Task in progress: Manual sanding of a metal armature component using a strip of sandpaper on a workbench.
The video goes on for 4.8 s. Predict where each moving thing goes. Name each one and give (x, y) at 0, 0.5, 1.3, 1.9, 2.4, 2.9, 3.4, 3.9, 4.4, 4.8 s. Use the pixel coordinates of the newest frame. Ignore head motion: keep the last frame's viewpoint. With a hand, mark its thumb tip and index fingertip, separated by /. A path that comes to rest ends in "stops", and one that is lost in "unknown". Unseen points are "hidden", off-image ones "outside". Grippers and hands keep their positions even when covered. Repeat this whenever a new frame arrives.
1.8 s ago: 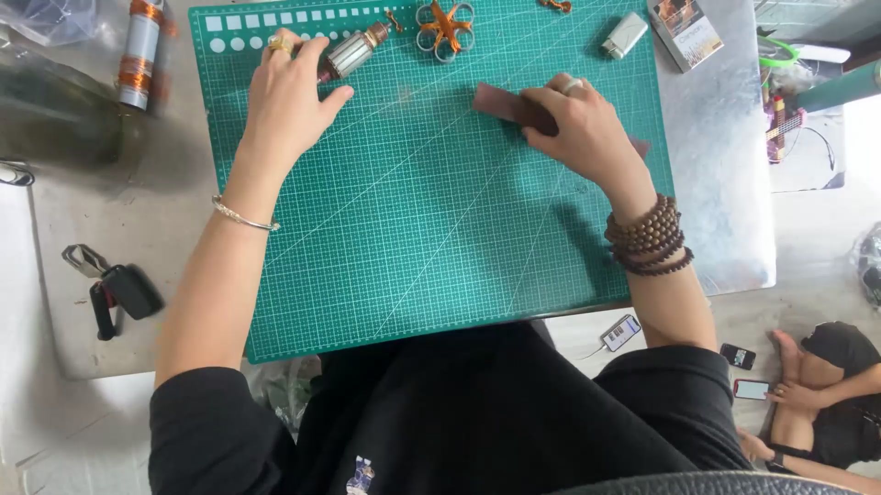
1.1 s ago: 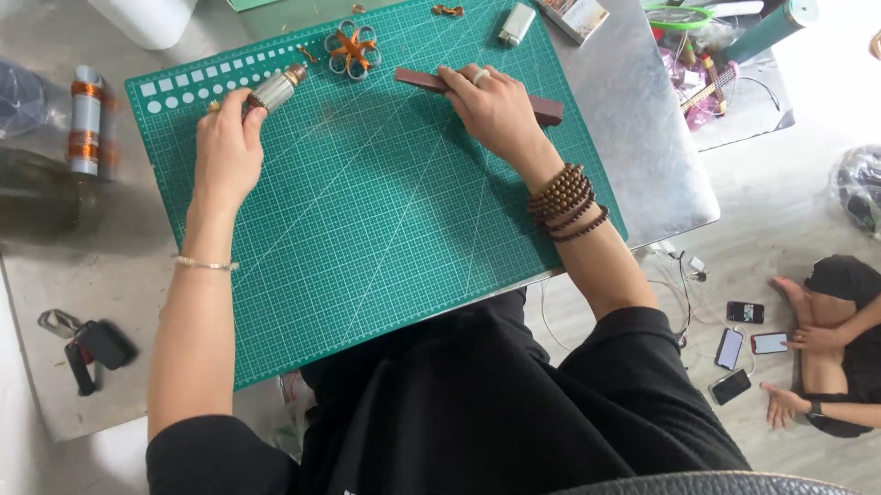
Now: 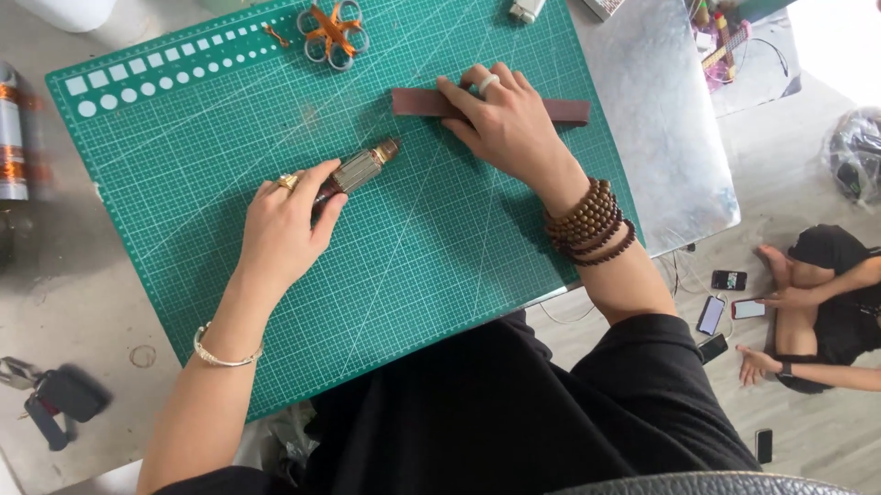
metal motor armature: (352, 173) (354, 174) (357, 179) (357, 182) (356, 182) (356, 180) (339, 191) (334, 187) (349, 185) (345, 189)
maroon folded sandpaper strip: (490, 107) (494, 108) (495, 111) (491, 115) (491, 115) (488, 110) (446, 166) (438, 167) (462, 158) (450, 160)
right hand: (447, 117)/(441, 78) (438, 125)/(437, 78) (436, 132)/(439, 84) (745, 163)/(789, 92) (538, 183)/(545, 55) (451, 114)/(434, 78) (388, 180)/(356, 154) (390, 173)/(360, 154) (413, 167)/(360, 164) (397, 180)/(349, 179)

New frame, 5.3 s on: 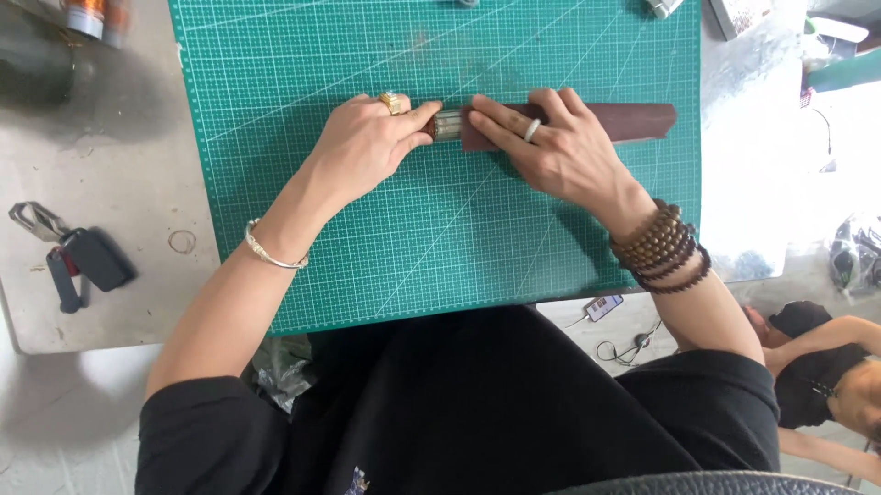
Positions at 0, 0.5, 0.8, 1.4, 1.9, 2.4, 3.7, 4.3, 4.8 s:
maroon folded sandpaper strip: (569, 124) (548, 118) (575, 112) (553, 114) (566, 125) (560, 127) (565, 108) (549, 112) (550, 103)
right hand: (507, 129)/(470, 106) (490, 125)/(454, 105) (505, 118)/(472, 98) (491, 122)/(455, 101) (501, 128)/(479, 99) (480, 135)/(468, 104) (474, 131)/(456, 99) (467, 134)/(449, 104) (466, 130)/(447, 103)

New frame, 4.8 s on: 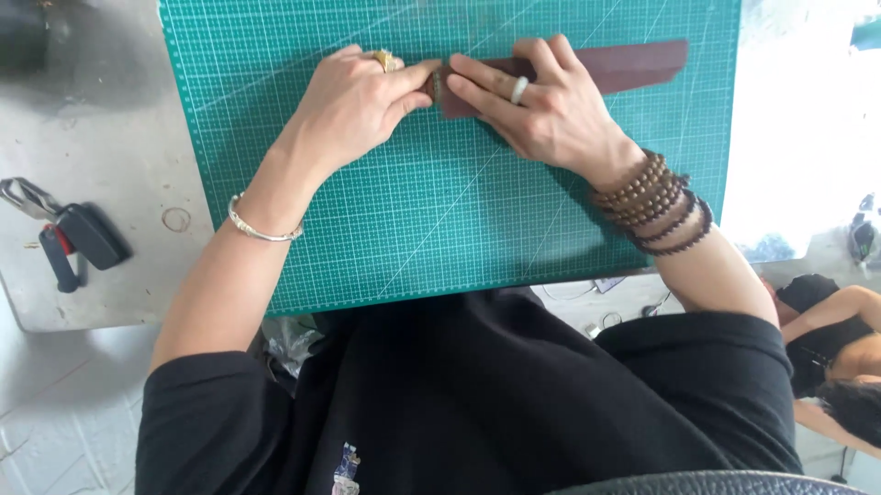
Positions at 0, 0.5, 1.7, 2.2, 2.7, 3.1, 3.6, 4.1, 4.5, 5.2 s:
metal motor armature: (436, 87) (455, 83) (453, 92) (445, 91) (415, 96) (455, 97) (457, 101) stops
maroon folded sandpaper strip: (567, 73) (598, 106) (588, 103) (558, 99) (548, 102) (615, 116) (599, 114) (589, 106) (568, 110) (586, 114)
left hand: (429, 96)/(440, 64) (431, 96)/(440, 66) (426, 101)/(442, 66) (429, 103)/(442, 73) (429, 100)/(446, 76) (427, 115)/(444, 80) stops
right hand: (473, 104)/(454, 74) (512, 114)/(531, 72) (507, 69)/(515, 90) (474, 62)/(489, 96) (458, 75)/(466, 94) (542, 81)/(555, 96) (516, 95)/(518, 93) (499, 89)/(500, 101) (463, 97)/(485, 113) (503, 98)/(489, 79)

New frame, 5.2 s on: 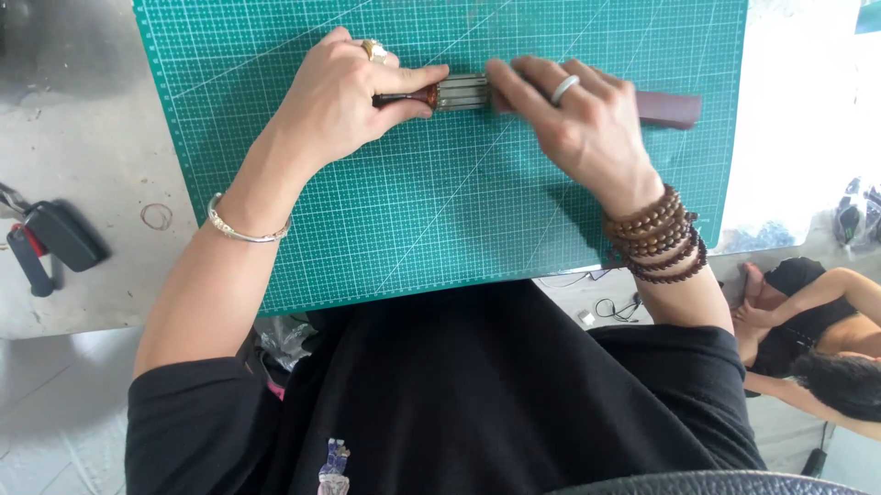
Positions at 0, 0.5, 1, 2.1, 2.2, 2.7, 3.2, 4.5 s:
metal motor armature: (456, 92) (447, 93) (439, 94) (455, 107) (453, 104) (450, 114) (444, 119) (430, 119)
maroon folded sandpaper strip: (596, 102) (590, 97) (584, 91) (600, 121) (598, 123) (593, 120) (585, 123) (571, 106)
left hand: (428, 109)/(443, 71) (442, 111)/(440, 68) (440, 109)/(441, 71) (430, 123)/(443, 84) (431, 125)/(445, 71) (445, 140)/(456, 90) stops
right hand: (507, 85)/(492, 64) (467, 117)/(459, 77) (470, 104)/(449, 79) (530, 104)/(500, 82) (520, 113)/(493, 87) (494, 136)/(478, 97) (479, 131)/(461, 100) (470, 125)/(440, 108)

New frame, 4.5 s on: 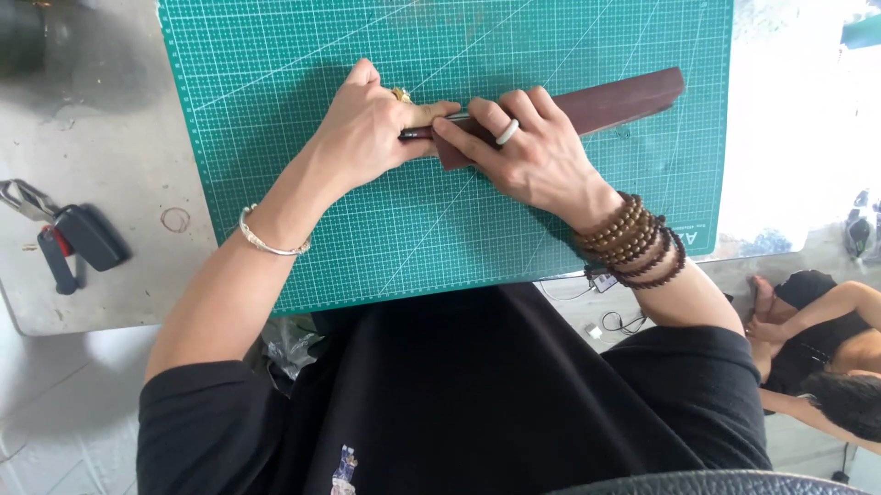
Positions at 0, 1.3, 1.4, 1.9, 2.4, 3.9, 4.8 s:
metal motor armature: (432, 131) (459, 134) (462, 138) stops
maroon folded sandpaper strip: (562, 115) (597, 142) (598, 142) (590, 148) (587, 146) (582, 151) (578, 133)
left hand: (444, 149)/(456, 109) (449, 155)/(460, 113) (447, 159)/(460, 119) stops
right hand: (468, 135)/(440, 119) (508, 147)/(493, 118) (510, 148)/(500, 115) (510, 149)/(494, 120) (508, 139)/(492, 119) (473, 134)/(480, 150) (474, 117)/(483, 149)

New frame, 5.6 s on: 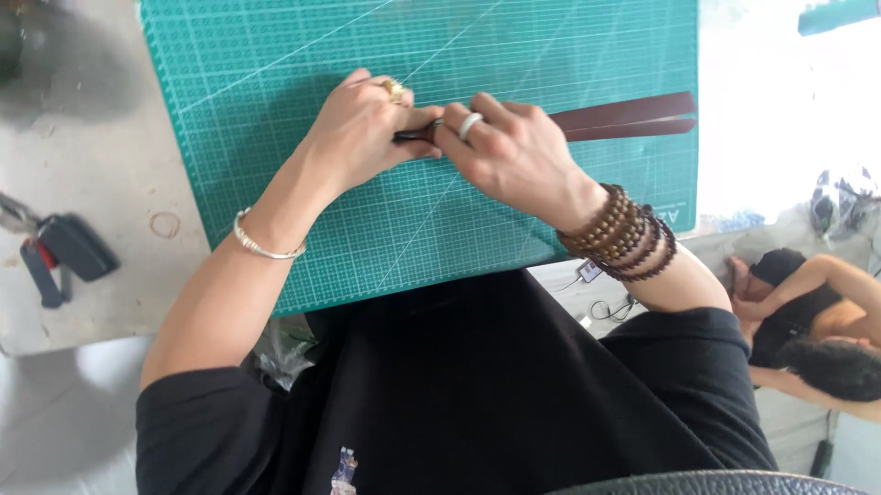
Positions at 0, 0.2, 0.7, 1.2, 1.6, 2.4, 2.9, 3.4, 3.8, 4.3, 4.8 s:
metal motor armature: (429, 132) (433, 132) (427, 133) (435, 134) (445, 132) (449, 127) (451, 113) (450, 114) (450, 111) (448, 112) (439, 114)
maroon folded sandpaper strip: (564, 125) (569, 122) (566, 121) (568, 119) (576, 115) (601, 108) (601, 108) (601, 108) (597, 105) (590, 107) (564, 116)
left hand: (437, 151)/(441, 119) (436, 151)/(439, 116) (435, 151)/(431, 126) (435, 152)/(437, 120) (435, 154)/(439, 115) (435, 152)/(436, 108) (436, 134)/(444, 76) (435, 128)/(447, 94) (435, 125)/(444, 81) (440, 138)/(444, 87) (436, 143)/(439, 94)
right hand: (448, 118)/(456, 138) (456, 117)/(463, 136) (450, 120)/(460, 135) (455, 118)/(462, 134) (473, 109)/(465, 130) (501, 413)/(495, 403) (562, 299)/(550, 294) (562, 167)/(574, 139) (550, 118)/(565, 63) (543, 110)/(550, 50) (511, 119)/(474, 92)

